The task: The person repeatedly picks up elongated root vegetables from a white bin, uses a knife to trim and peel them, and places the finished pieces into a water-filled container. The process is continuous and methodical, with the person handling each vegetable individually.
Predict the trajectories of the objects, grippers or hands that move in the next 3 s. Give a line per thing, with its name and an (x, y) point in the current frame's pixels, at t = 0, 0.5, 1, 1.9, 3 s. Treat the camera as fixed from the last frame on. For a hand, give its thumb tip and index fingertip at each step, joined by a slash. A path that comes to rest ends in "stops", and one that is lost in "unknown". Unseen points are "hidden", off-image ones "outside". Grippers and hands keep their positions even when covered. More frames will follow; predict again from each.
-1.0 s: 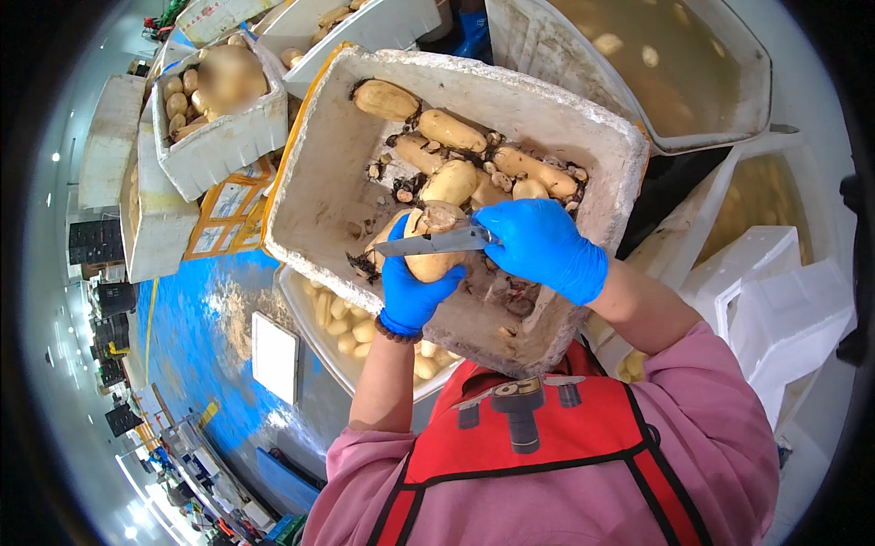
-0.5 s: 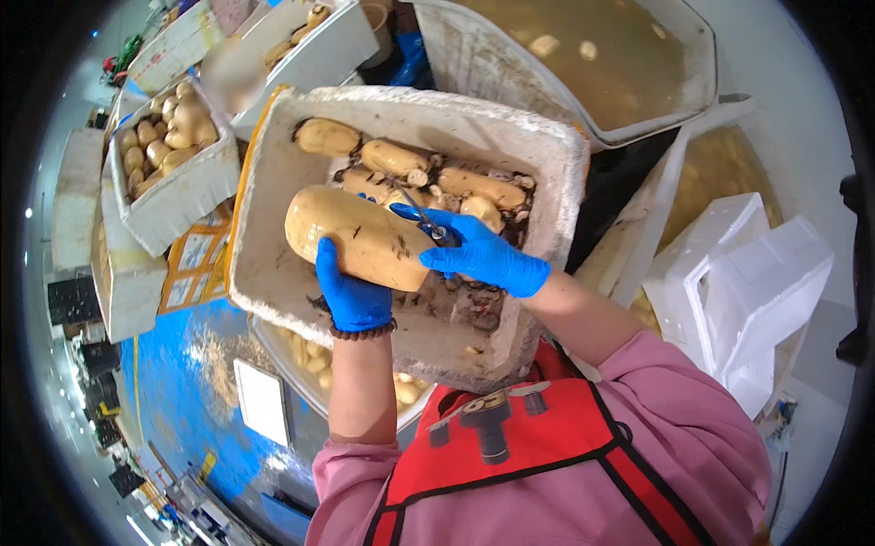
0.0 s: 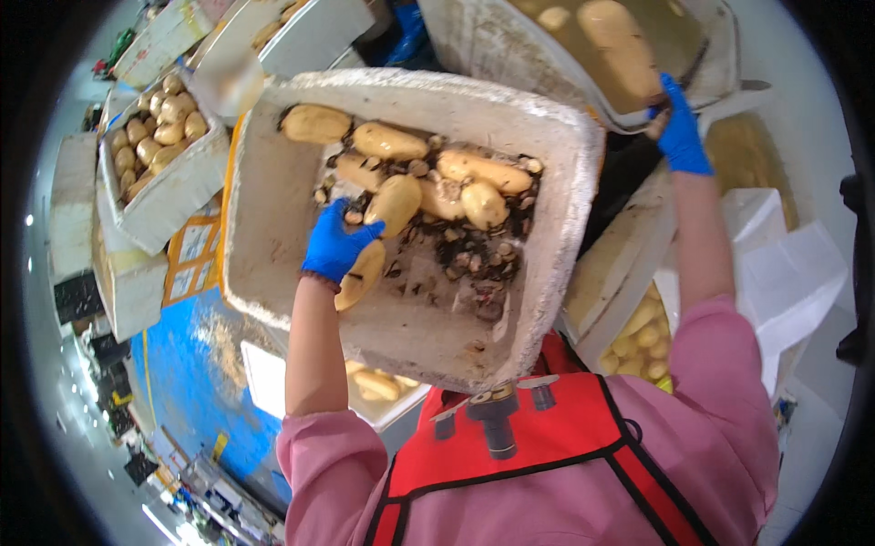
metal knife: (656, 111) (565, 151) (430, 222) (424, 231) (466, 209)
large long lotus root: (619, 49) (619, 96) hidden hidden hidden
tan lotus root segment: (360, 273) (357, 269) (392, 260) (400, 281) (362, 301)
pale oval lotus root segment: (394, 205) (394, 205) (422, 163) (419, 184) (444, 298)
left hand: (382, 226)/(354, 204) (374, 280)/(345, 257) (414, 275)/(381, 231) (419, 289)/(389, 247) (401, 312)/(336, 257)
right hand: (667, 76)/(656, 82) (619, 81)/(624, 92) (464, 241)/(453, 222) (449, 244)/(451, 241) (464, 223)/(475, 214)

